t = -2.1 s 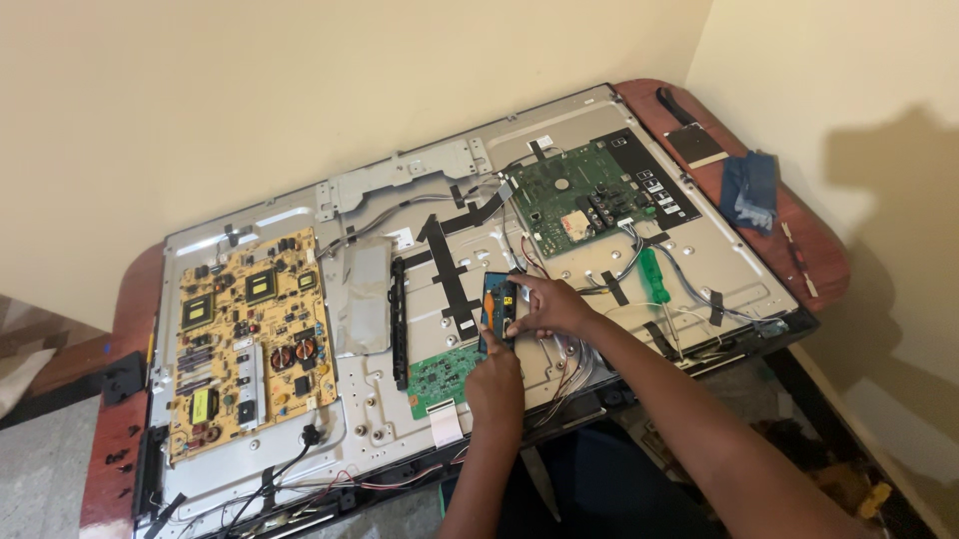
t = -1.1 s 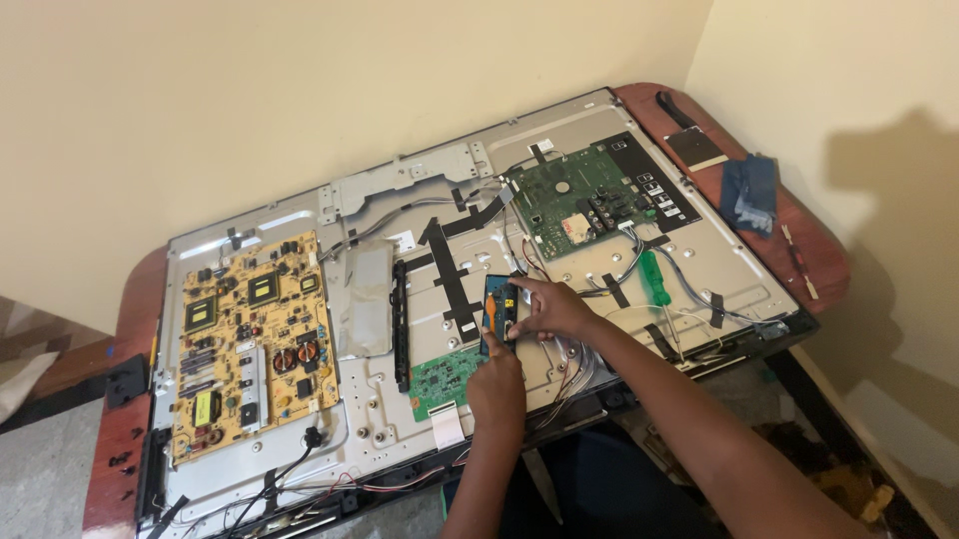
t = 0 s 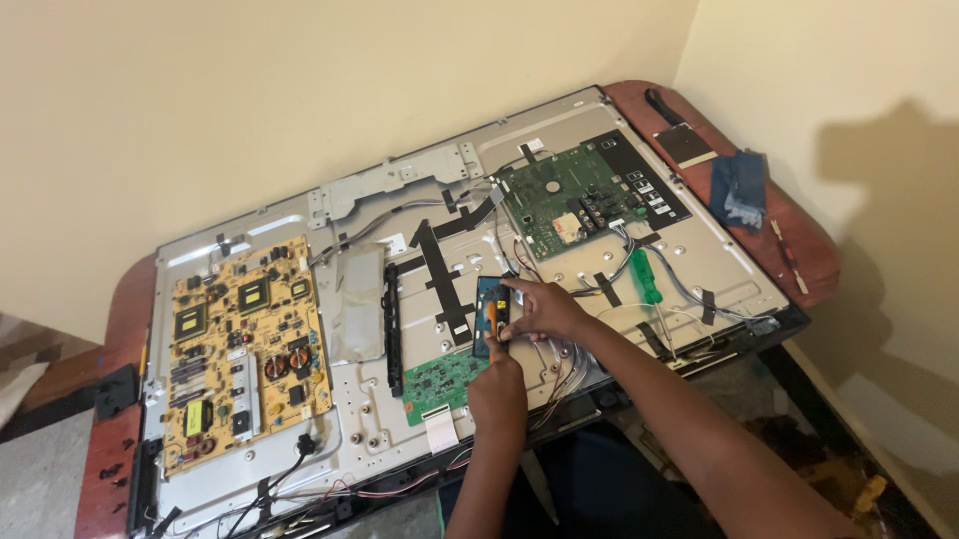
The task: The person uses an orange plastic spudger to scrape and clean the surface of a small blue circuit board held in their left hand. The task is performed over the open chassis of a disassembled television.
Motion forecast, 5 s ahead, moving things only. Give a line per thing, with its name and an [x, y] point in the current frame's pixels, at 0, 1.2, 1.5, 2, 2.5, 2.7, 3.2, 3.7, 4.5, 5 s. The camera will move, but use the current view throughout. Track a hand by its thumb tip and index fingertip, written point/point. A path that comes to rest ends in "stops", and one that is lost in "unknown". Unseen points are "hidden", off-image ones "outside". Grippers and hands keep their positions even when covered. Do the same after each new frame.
orange plastic spudger: [491, 320] [493, 321] [493, 321] [492, 322] [477, 337] [493, 321] [495, 336] [494, 367] [512, 381] [462, 357]
left hand: [501, 372]/[481, 333] [499, 372]/[482, 334] [500, 375]/[483, 334] [500, 375]/[481, 334] [481, 400]/[466, 353] [507, 374]/[479, 333] [496, 392]/[480, 346] [488, 432]/[474, 382] [536, 437]/[490, 400] [465, 423]/[449, 374]
right hand: [505, 336]/[502, 279] [501, 339]/[500, 280] [504, 339]/[504, 281] [503, 339]/[503, 281] [507, 341]/[508, 285] [507, 339]/[507, 283] [509, 343]/[507, 285] [510, 331]/[496, 282] [501, 334]/[503, 296] [504, 332]/[502, 300]

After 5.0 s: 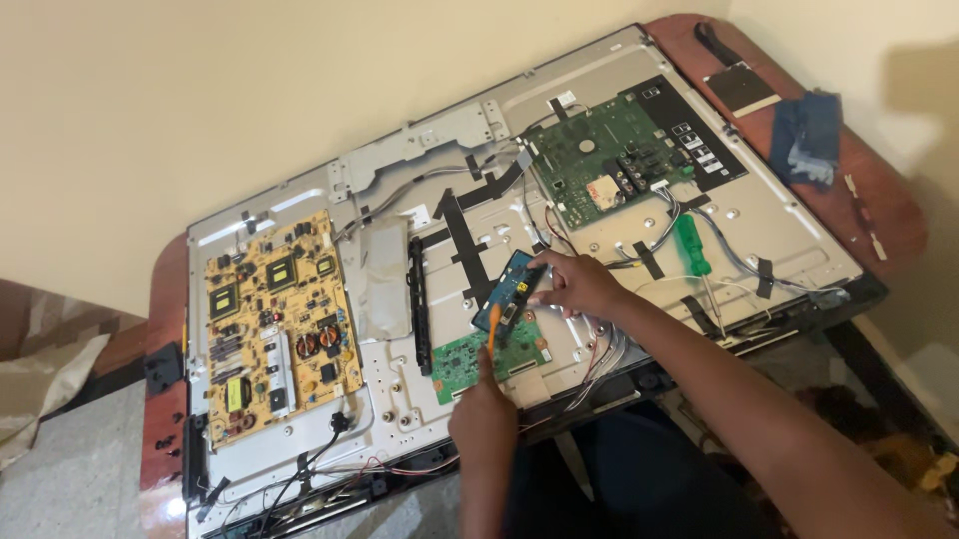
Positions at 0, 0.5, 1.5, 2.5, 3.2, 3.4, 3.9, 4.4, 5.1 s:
small blue circuit board: [509, 296] [515, 297] [526, 284] [533, 285] [538, 290] [537, 281] [535, 282] [528, 279] [521, 311]
orange plastic spudger: [491, 329] [509, 321] [514, 303] [534, 315] [543, 311] [537, 279] [534, 275] [619, 280] [565, 321]
left hand: [496, 396]/[479, 347] [500, 382]/[489, 336] [503, 356]/[499, 311] [534, 372]/[517, 326] [551, 369]/[526, 329] [544, 328]/[521, 290] [543, 329]/[518, 289] [580, 309]/[582, 301] [508, 271]/[488, 265]
right hand: [535, 303]/[532, 270] [531, 304]/[531, 265] [536, 288]/[540, 250] [545, 288]/[543, 247] [551, 294]/[548, 255] [550, 286]/[547, 242] [545, 282]/[541, 240] [607, 279]/[596, 289] [590, 357]/[580, 321]

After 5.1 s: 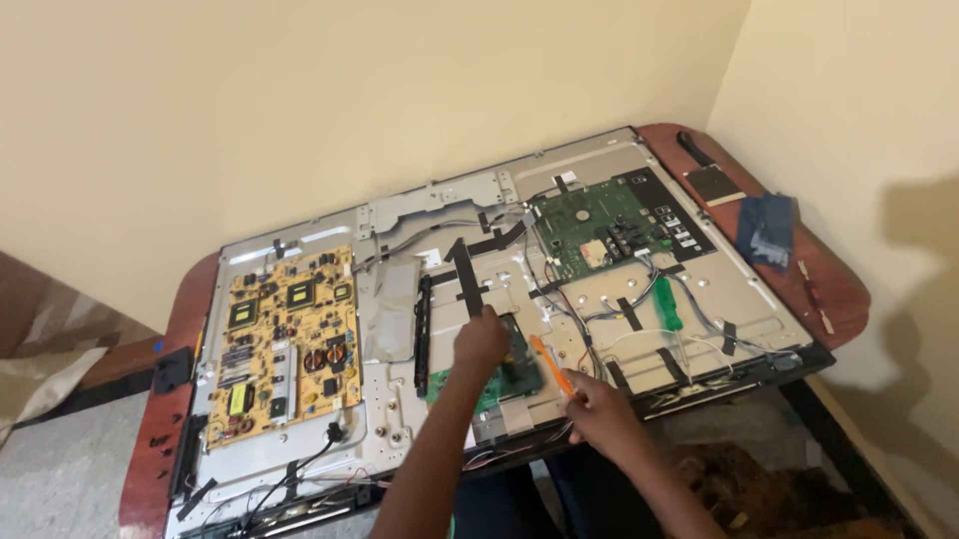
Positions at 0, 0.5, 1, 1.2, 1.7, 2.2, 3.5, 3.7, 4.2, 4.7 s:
small blue circuit board: [514, 353] [529, 352] [525, 349] [528, 350] [529, 349] [523, 355] [537, 352] stops
orange plastic spudger: [553, 368] [552, 367] [531, 350] [532, 351] [524, 354] [522, 353] [571, 398] [564, 389] [574, 408] [575, 404]
left hand: [505, 317]/[489, 310] [551, 380]/[501, 322] [544, 390]/[495, 314] [548, 394]/[501, 321] [547, 391]/[501, 317] [546, 379]/[509, 320] [552, 399]/[510, 321] stops
right hand: [573, 404]/[567, 371] [581, 411]/[560, 375] [558, 395]/[536, 357] [568, 397]/[548, 360] [551, 393]/[534, 359] [563, 404]/[542, 373] [615, 455]/[577, 399] [611, 453]/[583, 398] [631, 470]/[597, 416] [623, 469]/[588, 409]

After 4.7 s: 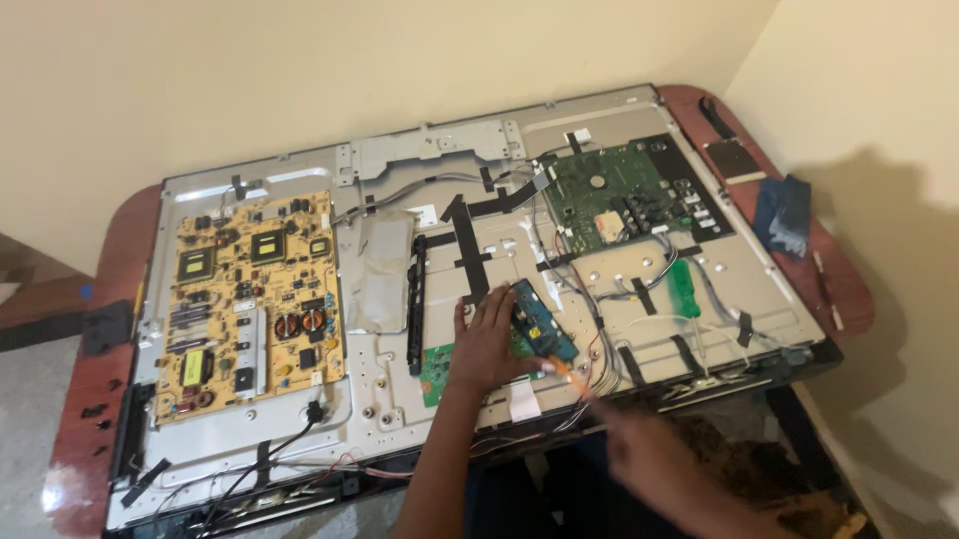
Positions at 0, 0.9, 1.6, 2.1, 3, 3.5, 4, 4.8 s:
orange plastic spudger: [574, 382] [556, 319] [541, 294] [525, 304] stops
right hand: [620, 451]/[587, 388] [587, 390]/[568, 339] [566, 346]/[548, 307] [560, 342]/[530, 307] [561, 340]/[542, 306] [553, 357]/[546, 309] stops

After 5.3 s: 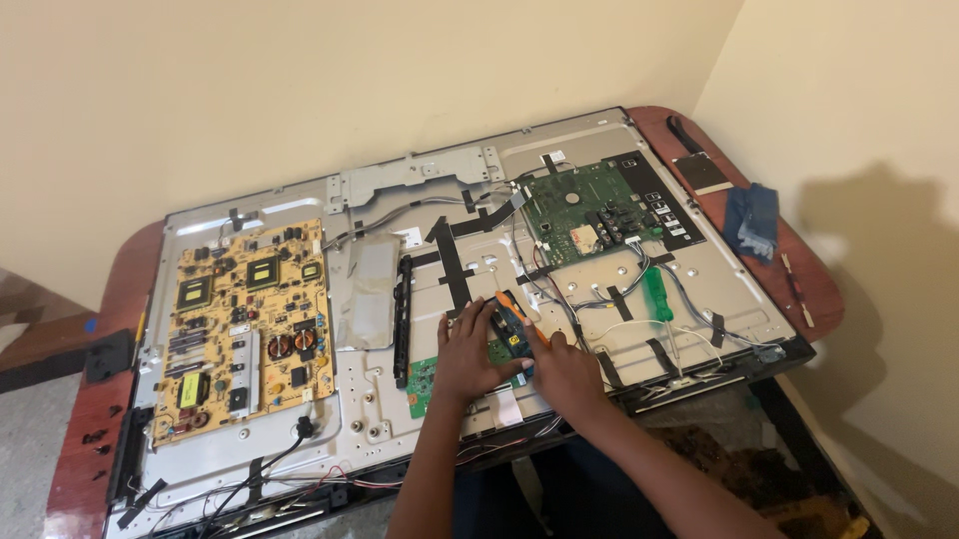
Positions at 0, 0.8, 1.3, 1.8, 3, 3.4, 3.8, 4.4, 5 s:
small blue circuit board: [514, 332] [513, 333] [513, 334] [514, 333] [526, 348] [524, 347] stops
orange plastic spudger: [515, 311] [516, 312] [516, 313] [514, 318] [549, 369] [537, 359] [528, 331] [536, 355] [548, 363]
left hand: [530, 366]/[489, 303] [528, 367]/[488, 307] [529, 366]/[487, 308] [525, 369]/[488, 307] [535, 380]/[496, 315] [530, 383]/[497, 317] [537, 385]/[499, 320] [532, 370]/[489, 305] [532, 381]/[495, 311]
right hand: [541, 365]/[530, 320] [536, 366]/[528, 321] [539, 365]/[528, 322] [535, 368]/[525, 327] [582, 441]/[556, 373] [570, 423]/[550, 370] [557, 401]/[541, 347] [569, 422]/[551, 366] [592, 424]/[561, 375]

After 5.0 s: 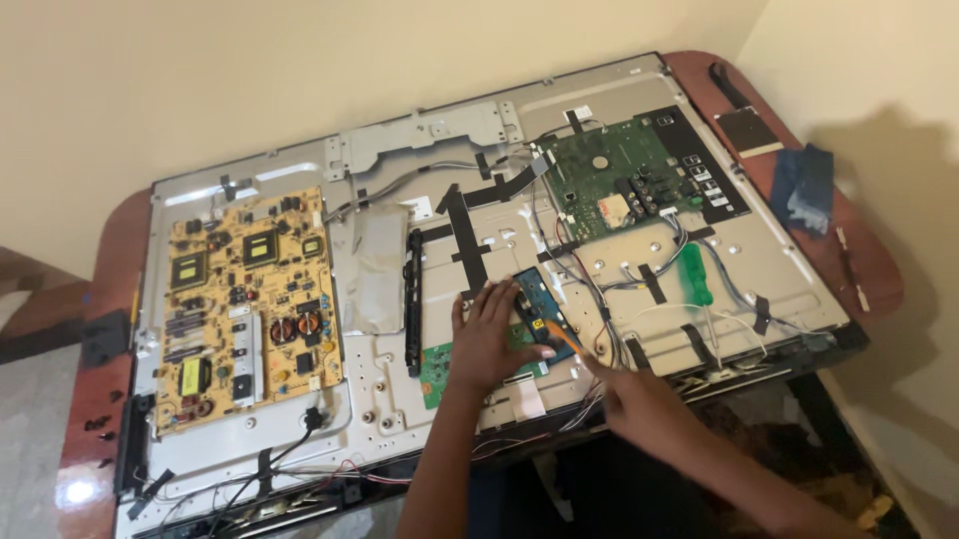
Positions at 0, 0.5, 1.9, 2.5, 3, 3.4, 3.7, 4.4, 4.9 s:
orange plastic spudger: [569, 341] [562, 329] [552, 336] [555, 324] [553, 322] [558, 313] [551, 308] [565, 343] [575, 360]
right hand: [616, 407]/[583, 354] [594, 382]/[573, 338] [591, 395]/[565, 340] [590, 381]/[563, 334] [587, 376]/[562, 326] [581, 348]/[559, 310] [576, 353]/[556, 312] [599, 400]/[576, 350] [611, 417]/[583, 361]

